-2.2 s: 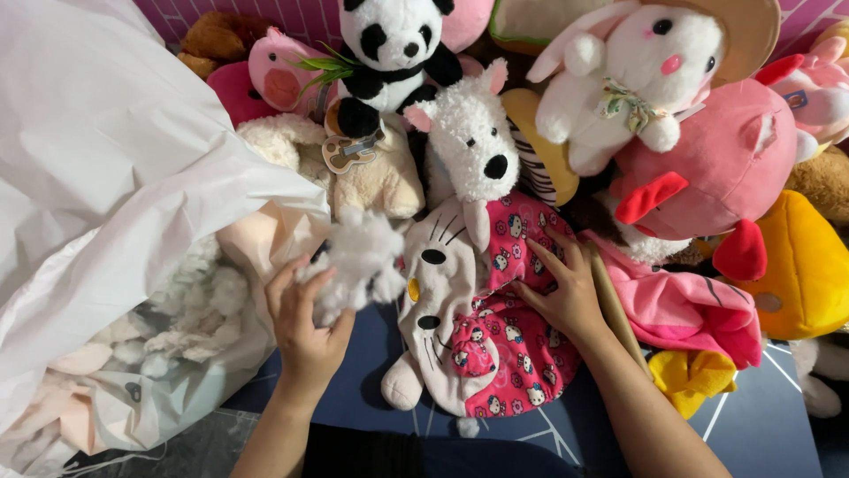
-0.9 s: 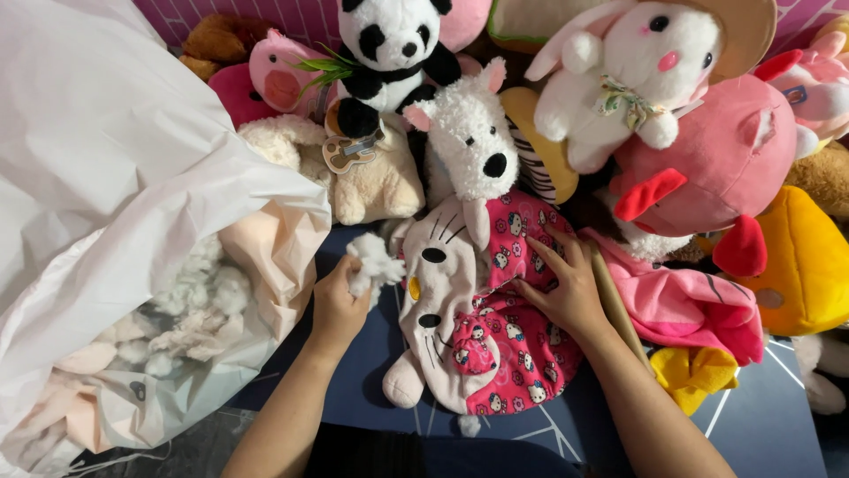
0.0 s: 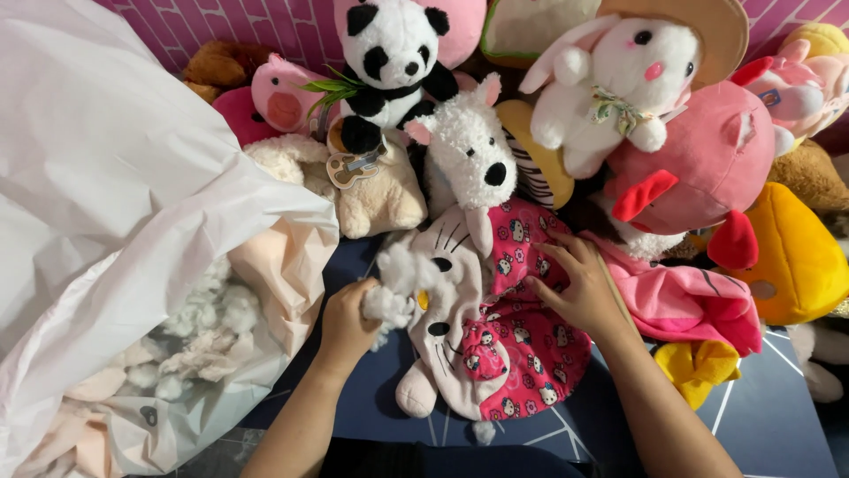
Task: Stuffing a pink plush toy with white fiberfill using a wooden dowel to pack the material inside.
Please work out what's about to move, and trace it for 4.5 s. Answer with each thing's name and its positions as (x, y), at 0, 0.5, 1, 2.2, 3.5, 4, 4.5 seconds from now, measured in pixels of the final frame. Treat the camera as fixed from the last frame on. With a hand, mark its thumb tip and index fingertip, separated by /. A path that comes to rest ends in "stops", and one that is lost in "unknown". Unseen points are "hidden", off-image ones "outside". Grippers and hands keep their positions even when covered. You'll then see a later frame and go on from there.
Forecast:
clump of white fiberfill: (395, 289) (393, 290) (377, 299) (484, 282) (483, 281) (503, 296) (498, 290)
wooden dowel: (620, 305) (620, 305) (620, 305) (620, 305) (620, 305) (620, 305) (588, 313)
left hand: (378, 311)/(383, 284) (379, 309)/(381, 302) (377, 294)/(381, 293) (487, 283)/(487, 289) (480, 305)/(474, 258) (508, 305)/(482, 276) (476, 301)/(488, 280)
right hand: (526, 280)/(534, 245) (526, 277)/(533, 248) (527, 276)/(533, 248) (525, 279)/(532, 248) (528, 274)/(530, 248) (530, 273)/(530, 245) (557, 279)/(558, 248)

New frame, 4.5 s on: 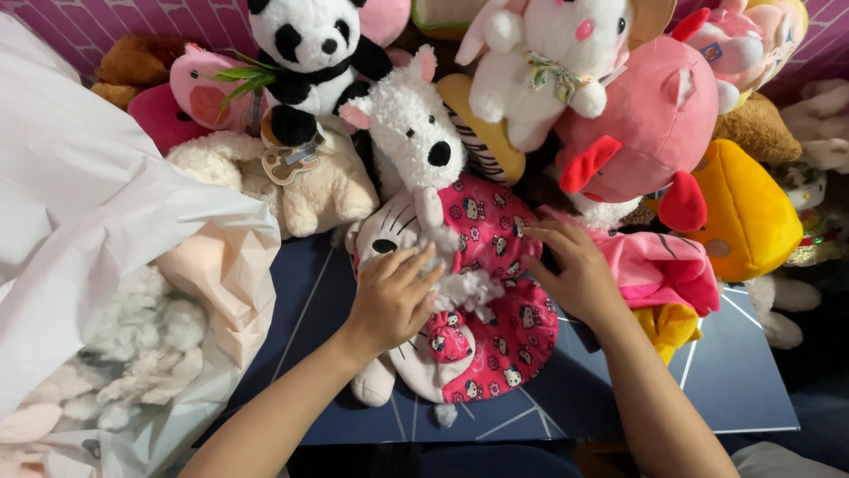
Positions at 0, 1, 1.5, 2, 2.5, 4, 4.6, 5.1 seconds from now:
pink and white Hello Kitty plush: (459, 295) (452, 299) (446, 295) (447, 299) (447, 298) (446, 297) (445, 297) (442, 292)
clump of white fiberfill: (458, 276) (446, 262) (443, 256) (450, 269) (435, 277) (435, 275) (443, 284) (440, 266)
wooden dowel: (552, 291) (488, 312) (463, 283) (532, 278) (452, 284) (480, 298) (541, 332) (521, 289)
left hand: (434, 291)/(446, 268) (416, 296)/(392, 294) (428, 316)/(417, 320) (422, 305)/(408, 308) (430, 328)/(414, 323) (392, 284)/(381, 236) (374, 266)/(357, 226) (387, 272)/(377, 231)
right hand: (517, 259)/(515, 227) (512, 341)/(510, 310) (466, 297)/(466, 278) (572, 310)/(564, 276) (442, 294)/(431, 276) (486, 307)/(485, 292) (581, 350)/(579, 328) (549, 299)/(544, 282)

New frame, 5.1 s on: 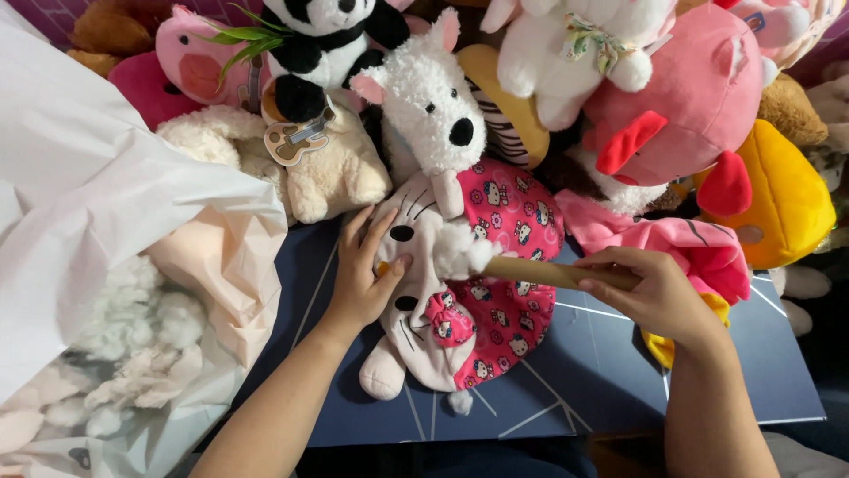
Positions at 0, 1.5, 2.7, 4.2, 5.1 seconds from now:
wooden dowel: (557, 275) (505, 251) (571, 243) (499, 265) (534, 245)
left hand: (406, 258)/(395, 213) (424, 278)/(412, 223) (413, 273)/(416, 229) (451, 289)/(444, 287) (445, 287)/(436, 283)
right hand: (582, 286)/(575, 268) (508, 258)/(504, 245) (644, 240)/(625, 243) (504, 270)/(493, 264) (582, 224)/(578, 228)

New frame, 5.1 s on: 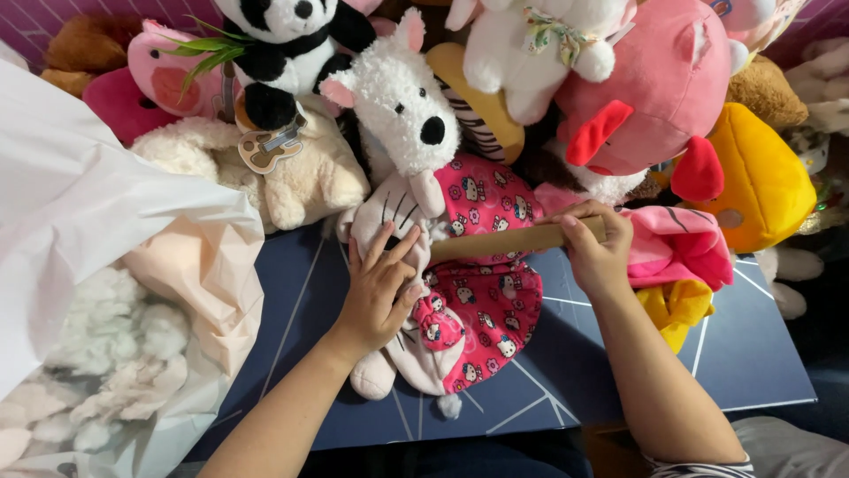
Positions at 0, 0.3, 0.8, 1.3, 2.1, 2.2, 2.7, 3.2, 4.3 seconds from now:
wooden dowel: (511, 240) (488, 254) (550, 263) (479, 259) (502, 247) (518, 241) (472, 260) (481, 248) (476, 246)
left hand: (423, 286)/(416, 283) (444, 302)/(437, 298) (397, 264)/(398, 238) (420, 275)/(434, 246) (408, 271)/(412, 232) (390, 262)/(390, 222) (411, 269)/(422, 232) (418, 268)/(420, 230) (393, 259)/(392, 216)
right hand: (557, 217)/(554, 221) (504, 238)/(502, 242) (613, 248)/(605, 258) (485, 263)/(478, 256) (525, 249)/(518, 247) (565, 227)/(554, 235) (480, 254)/(474, 247) (502, 266)/(504, 266) (506, 238)/(501, 243)

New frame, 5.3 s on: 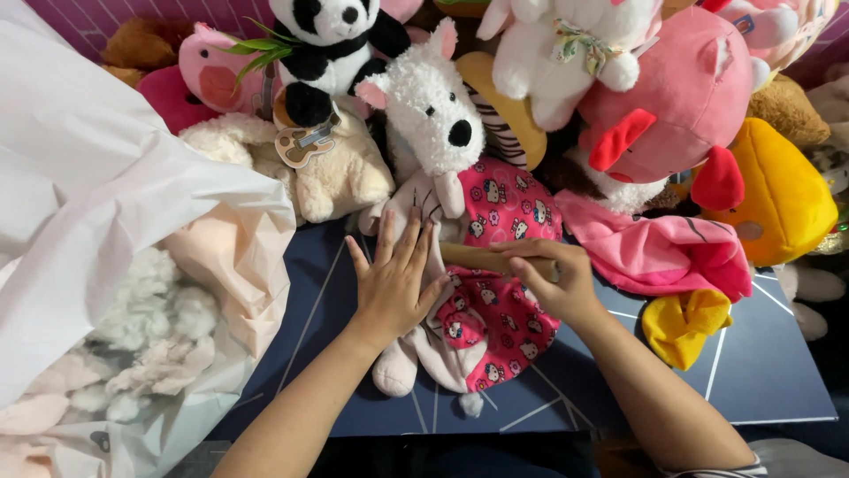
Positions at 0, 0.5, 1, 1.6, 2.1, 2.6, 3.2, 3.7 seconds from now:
wooden dowel: (491, 262) (523, 261) (543, 297) (517, 306) (512, 307) (532, 313) (595, 349) (638, 346)
left hand: (446, 275)/(431, 223) (446, 274)/(441, 230) (447, 250)/(423, 246) (453, 258)/(424, 249) (443, 236)/(449, 258) (427, 268)/(446, 253) (441, 346)/(454, 328) (420, 351)/(429, 346)
right hand: (505, 257)/(498, 254) (534, 272)/(538, 271) (568, 217)/(562, 215) (533, 236)/(524, 229) (529, 236)/(521, 231) (543, 237)/(533, 232) (532, 297)/(536, 266) (584, 284)/(588, 286)

